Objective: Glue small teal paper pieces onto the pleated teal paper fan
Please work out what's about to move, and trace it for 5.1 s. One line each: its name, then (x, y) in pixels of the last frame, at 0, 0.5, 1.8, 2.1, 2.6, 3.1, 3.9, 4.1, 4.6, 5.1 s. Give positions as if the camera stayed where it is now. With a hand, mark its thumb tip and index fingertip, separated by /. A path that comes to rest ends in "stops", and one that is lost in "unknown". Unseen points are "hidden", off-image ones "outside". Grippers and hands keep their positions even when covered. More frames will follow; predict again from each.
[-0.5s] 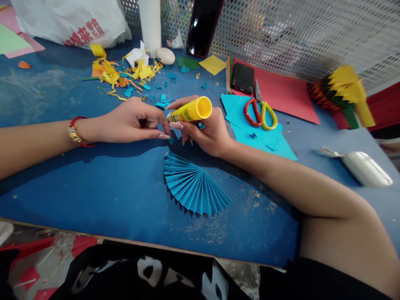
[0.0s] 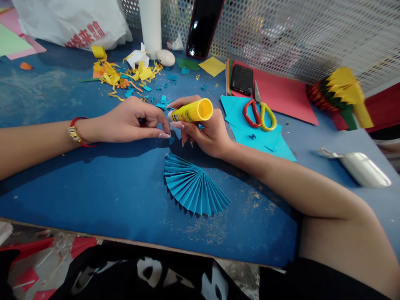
yellow glue stick: (193, 112) (193, 111) (199, 103) (198, 104) (196, 109) (193, 113) (191, 114) (192, 114) (190, 116) (190, 118)
small folded teal paper piece: (171, 137) (171, 133) (171, 120) (171, 120) (171, 126) (169, 134) (167, 135) stops
left hand: (172, 137)/(162, 136) (170, 129)/(165, 131) (169, 115)/(164, 119) (177, 123)/(164, 116) (172, 125)/(158, 127) (173, 134)/(159, 131) (172, 135)/(158, 136) (172, 136)/(159, 136) (173, 137)/(158, 137) (173, 139)/(157, 141)
right hand: (169, 121)/(167, 117) (169, 120)/(167, 119) (166, 126)/(172, 93) (167, 125)/(173, 94) (167, 128)/(168, 98) (165, 134)/(164, 104) (164, 136)/(162, 104) (164, 137)/(163, 104) (164, 136)/(162, 108) (163, 138)/(161, 113)

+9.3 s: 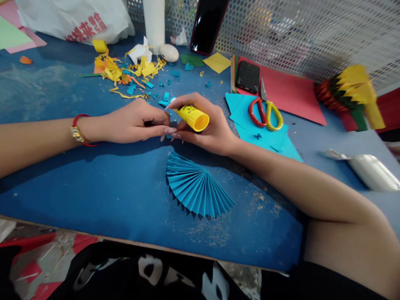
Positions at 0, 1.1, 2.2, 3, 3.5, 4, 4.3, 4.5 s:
yellow glue stick: (193, 118) (191, 118) (200, 107) (209, 165) (203, 170) (224, 170) (222, 154) (209, 148)
small folded teal paper piece: (169, 137) (169, 136) (170, 134) (173, 163) (173, 169) (174, 168) (172, 161) (173, 157)
left hand: (176, 137)/(159, 140) (175, 136)/(159, 139) (176, 133)/(160, 137) (171, 149)/(144, 145) (175, 170)/(178, 152) (177, 170)/(172, 162) (173, 159)/(171, 159) (170, 152)/(169, 153)
right hand: (167, 138)/(165, 113) (167, 138)/(163, 113) (167, 133)/(173, 102) (177, 171)/(164, 160) (180, 173)/(163, 167) (174, 181)/(160, 156) (167, 170)/(168, 144) (164, 167)/(167, 141)

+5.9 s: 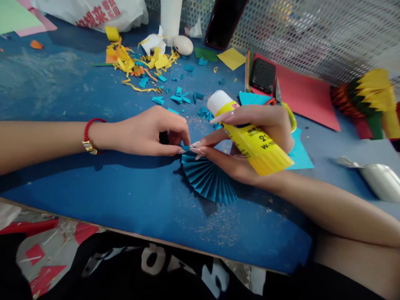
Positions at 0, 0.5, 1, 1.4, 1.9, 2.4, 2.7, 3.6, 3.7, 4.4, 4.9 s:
yellow glue stick: (249, 135) (219, 146) (217, 143) (211, 147) (212, 149) (210, 144) (209, 145) (211, 138) (213, 137) (214, 131) (211, 130)
small folded teal paper piece: (187, 149) (187, 147) (186, 145) (187, 144) (188, 147) (189, 144) (189, 143) (190, 139) stops
left hand: (182, 149)/(180, 151) (180, 145)/(173, 145) (179, 148)/(166, 143) (180, 148)/(176, 143) (182, 157)/(167, 147) (181, 155)/(170, 149) (180, 155)/(176, 151) (178, 151)/(175, 150) (181, 150)/(175, 150) (185, 145)/(177, 149) (180, 149)/(177, 150)
right hand: (189, 151)/(212, 129) (183, 166)/(184, 147) (186, 154)/(181, 142) (191, 149)/(180, 141) (189, 150)/(180, 142) (192, 148)/(180, 137) (191, 148)/(179, 137) (188, 150)/(179, 133) (185, 150)/(180, 132) (179, 159)/(179, 126) (183, 154)/(177, 125)

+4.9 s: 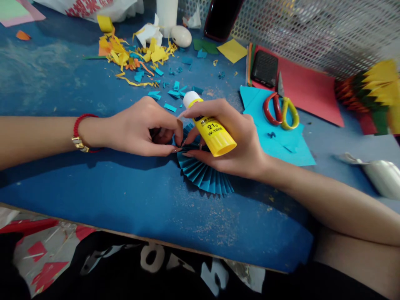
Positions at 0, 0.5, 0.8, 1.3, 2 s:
right hand: (181, 152)/(174, 122) (182, 151)/(176, 121) (185, 148)/(181, 122) (184, 145)/(178, 125) (187, 144)/(175, 130)

